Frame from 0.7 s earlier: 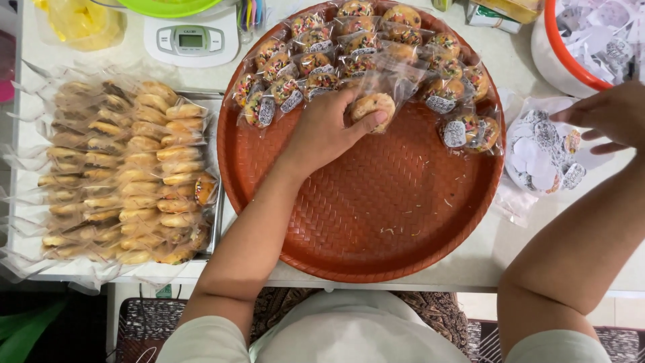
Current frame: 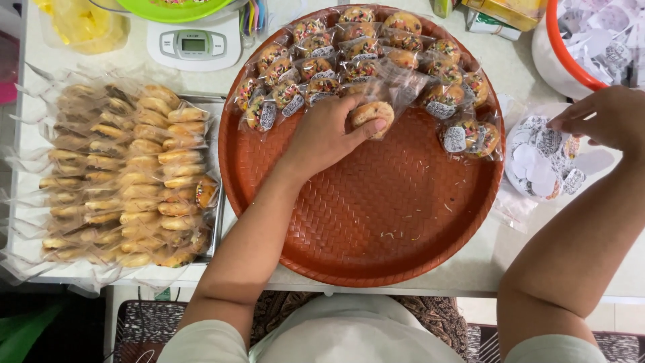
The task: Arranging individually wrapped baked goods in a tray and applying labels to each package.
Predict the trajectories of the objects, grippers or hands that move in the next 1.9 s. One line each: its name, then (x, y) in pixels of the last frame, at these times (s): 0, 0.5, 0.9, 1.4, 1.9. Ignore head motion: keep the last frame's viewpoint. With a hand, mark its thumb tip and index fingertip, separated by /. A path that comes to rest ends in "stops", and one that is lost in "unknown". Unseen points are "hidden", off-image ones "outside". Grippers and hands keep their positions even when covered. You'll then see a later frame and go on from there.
round pastry in clear wrapper: (376, 112) (373, 105) (363, 92) (362, 89) (352, 87)
black-and-white printed label sticker: (548, 141) (511, 51) (405, 61) (388, 96) (384, 94)
left hand: (383, 124)/(366, 108) (384, 118)/(377, 100) (377, 103)/(374, 86) (376, 103)/(366, 79) (375, 103)/(357, 77)
right hand: (552, 125)/(554, 122) (506, 53)/(520, 38) (405, 81)/(412, 65) (390, 89)/(399, 71) (386, 92)/(393, 76)

